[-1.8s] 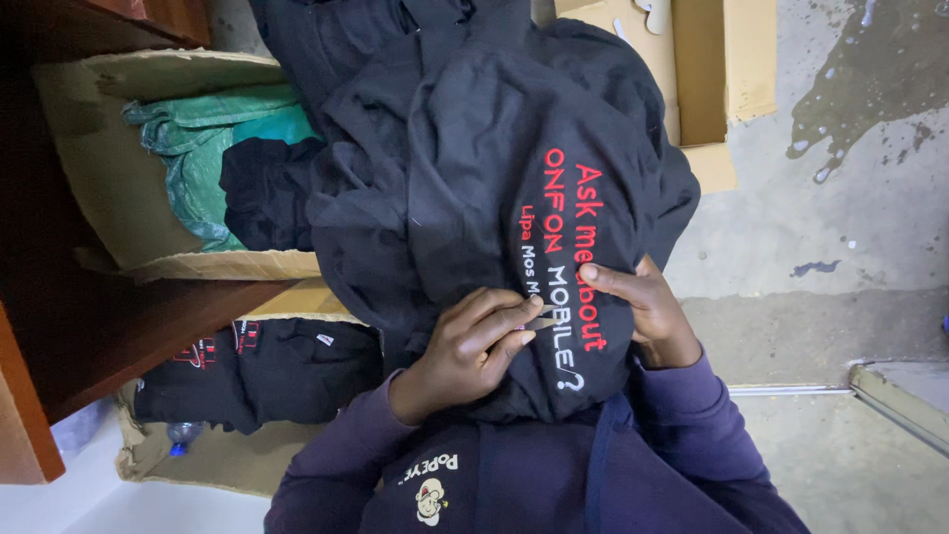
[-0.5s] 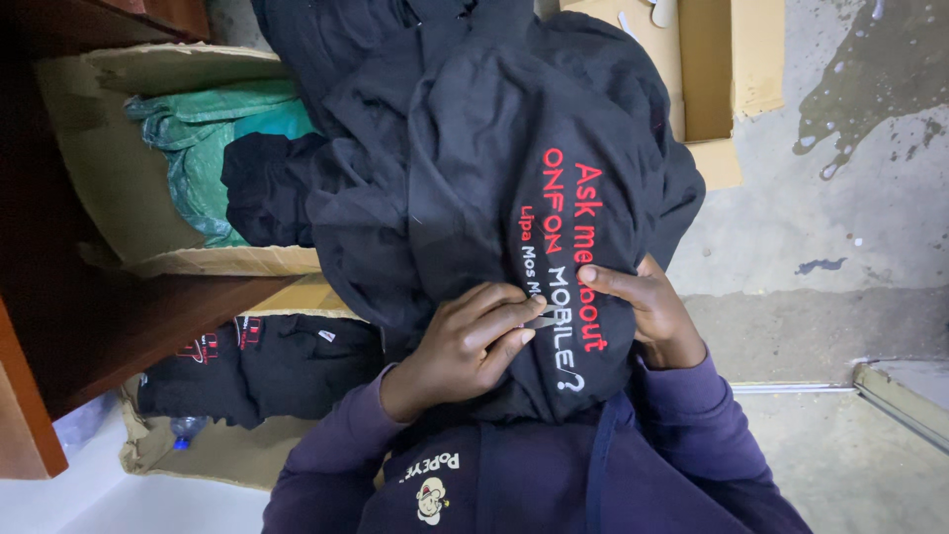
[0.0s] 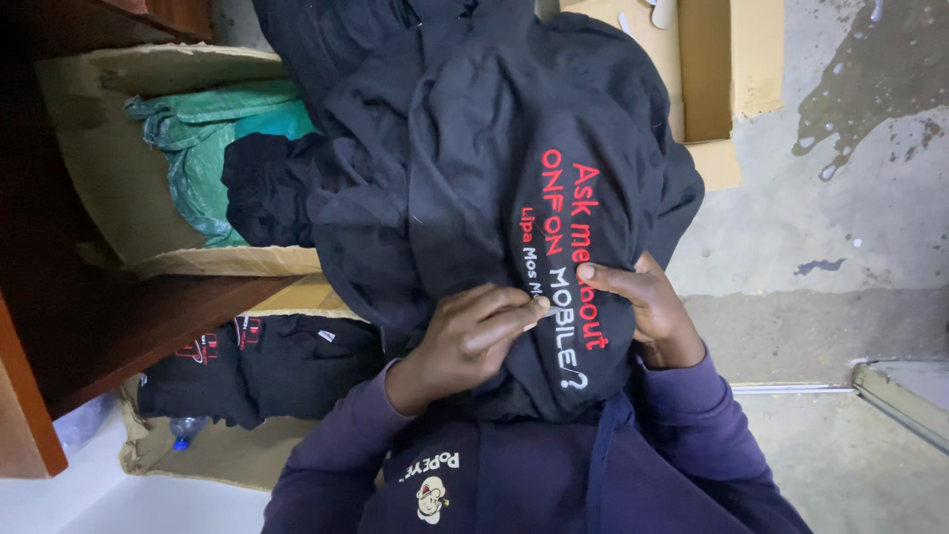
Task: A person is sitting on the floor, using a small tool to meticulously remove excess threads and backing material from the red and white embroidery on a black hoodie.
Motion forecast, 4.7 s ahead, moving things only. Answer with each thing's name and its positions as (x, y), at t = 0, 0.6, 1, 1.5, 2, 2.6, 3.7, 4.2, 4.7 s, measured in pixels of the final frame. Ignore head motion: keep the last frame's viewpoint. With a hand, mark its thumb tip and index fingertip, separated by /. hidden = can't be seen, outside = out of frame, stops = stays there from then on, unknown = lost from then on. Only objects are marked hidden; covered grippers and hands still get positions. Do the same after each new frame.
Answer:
black hoodie with red and white embroidery: (504, 220) (502, 207) (491, 196) (501, 194) stops
small metal thread snips: (540, 311) (559, 383) (531, 302) (532, 275) (553, 263) (553, 262) (556, 284) stops
left hand: (534, 326)/(550, 317) (567, 409)/(576, 359) (527, 306)/(553, 289) (538, 288)/(544, 229) (554, 286)/(562, 249) (548, 282)/(561, 247) (556, 304)/(563, 273) (552, 304)/(558, 274) (560, 302)/(564, 274)
right hand: (584, 281)/(577, 242) (572, 256)/(576, 209) (573, 306)/(580, 218) (586, 247)/(590, 223) (599, 233)/(595, 218) (592, 235)/(589, 218) (594, 236)/(593, 228) (582, 244)/(594, 220) (580, 247)/(593, 219)

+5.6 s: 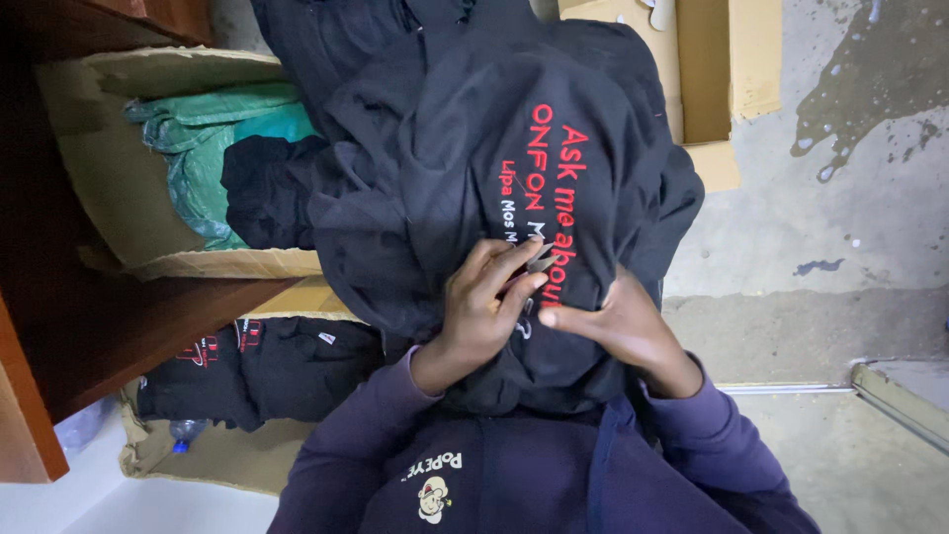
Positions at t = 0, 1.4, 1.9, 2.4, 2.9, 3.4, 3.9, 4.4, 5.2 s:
small metal thread snips: (537, 260) (533, 316) (540, 313) (537, 306) (541, 306) (542, 305) (547, 300) (536, 300) (560, 353)
left hand: (543, 281)/(542, 252) (532, 336)/(544, 308) (534, 328)/(544, 310) (537, 324)/(544, 295) (542, 325)/(550, 298) (540, 323)/(552, 297) (543, 316)/(554, 300) (538, 316)/(542, 289) (560, 371)/(558, 351)
right hand: (538, 323)/(554, 260) (585, 303)/(583, 254) (582, 306)/(583, 254) (574, 315)/(574, 266) (576, 314)/(579, 259) (573, 312)/(580, 255) (570, 312)/(577, 259) (577, 307)/(580, 258) (575, 287)/(572, 268)

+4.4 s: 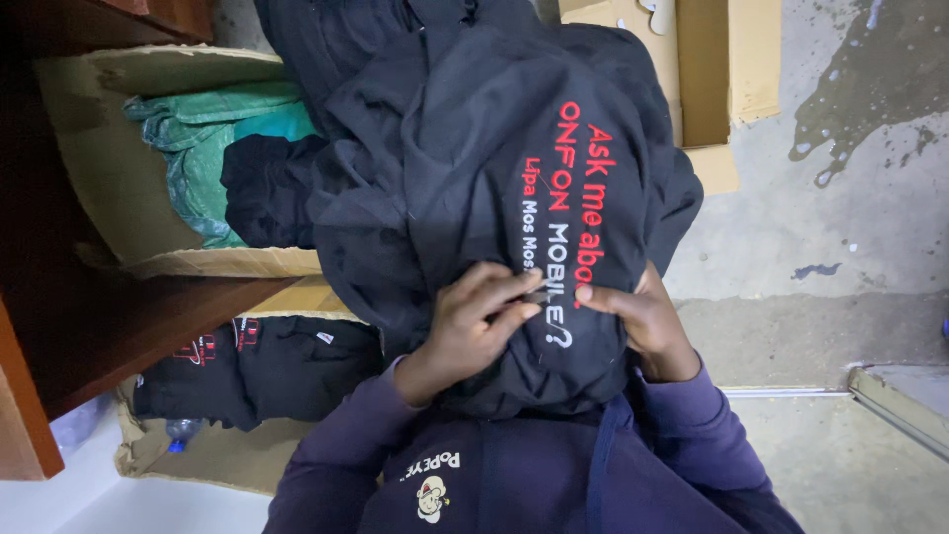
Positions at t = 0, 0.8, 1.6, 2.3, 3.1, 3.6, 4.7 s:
small metal thread snips: (534, 294) (558, 346) (547, 336) (533, 325) (519, 295) (511, 279) (532, 263)
left hand: (536, 310)/(540, 282) (558, 365)/(556, 345) (548, 351)/(546, 340) (536, 345)/(531, 317) (418, 132)/(382, 67) (516, 295)/(530, 269) (530, 286)/(536, 261)
right hand: (574, 300)/(578, 251) (573, 280)/(570, 262) (583, 282)/(581, 261) (586, 294)/(590, 252) (571, 364)/(543, 316) (553, 250)/(556, 209) (588, 245)/(585, 217)

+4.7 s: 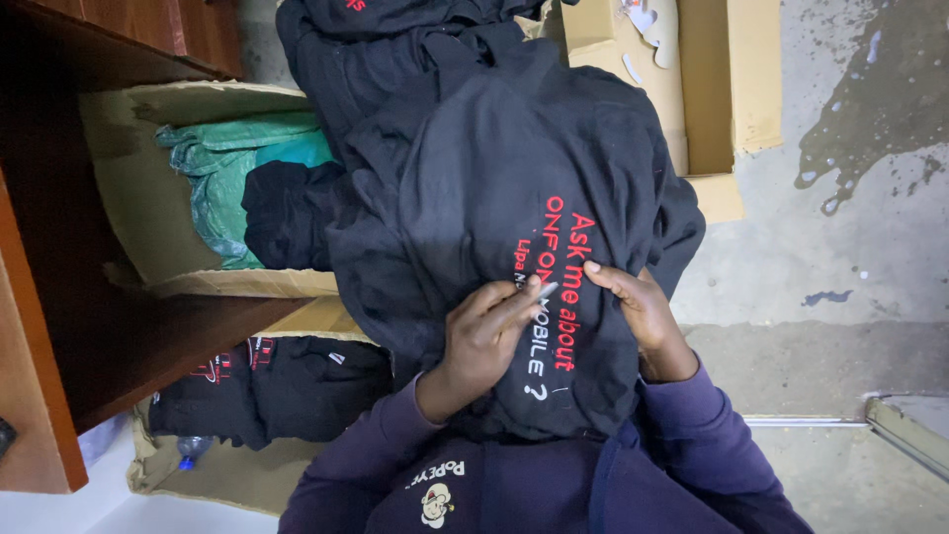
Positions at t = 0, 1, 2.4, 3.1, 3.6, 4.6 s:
small metal thread snips: (540, 294) (523, 278) (522, 281) (524, 280) stops
left hand: (538, 315)/(544, 292) (522, 298)/(519, 276) (516, 297)/(525, 274) (514, 295)/(519, 277) (517, 295)/(524, 270) (523, 296)/(528, 271)
right hand: (594, 276)/(592, 248) (607, 306)/(584, 271) (607, 309)/(567, 276) (606, 307)/(568, 279) (598, 309)/(564, 264) (596, 317)/(564, 271)

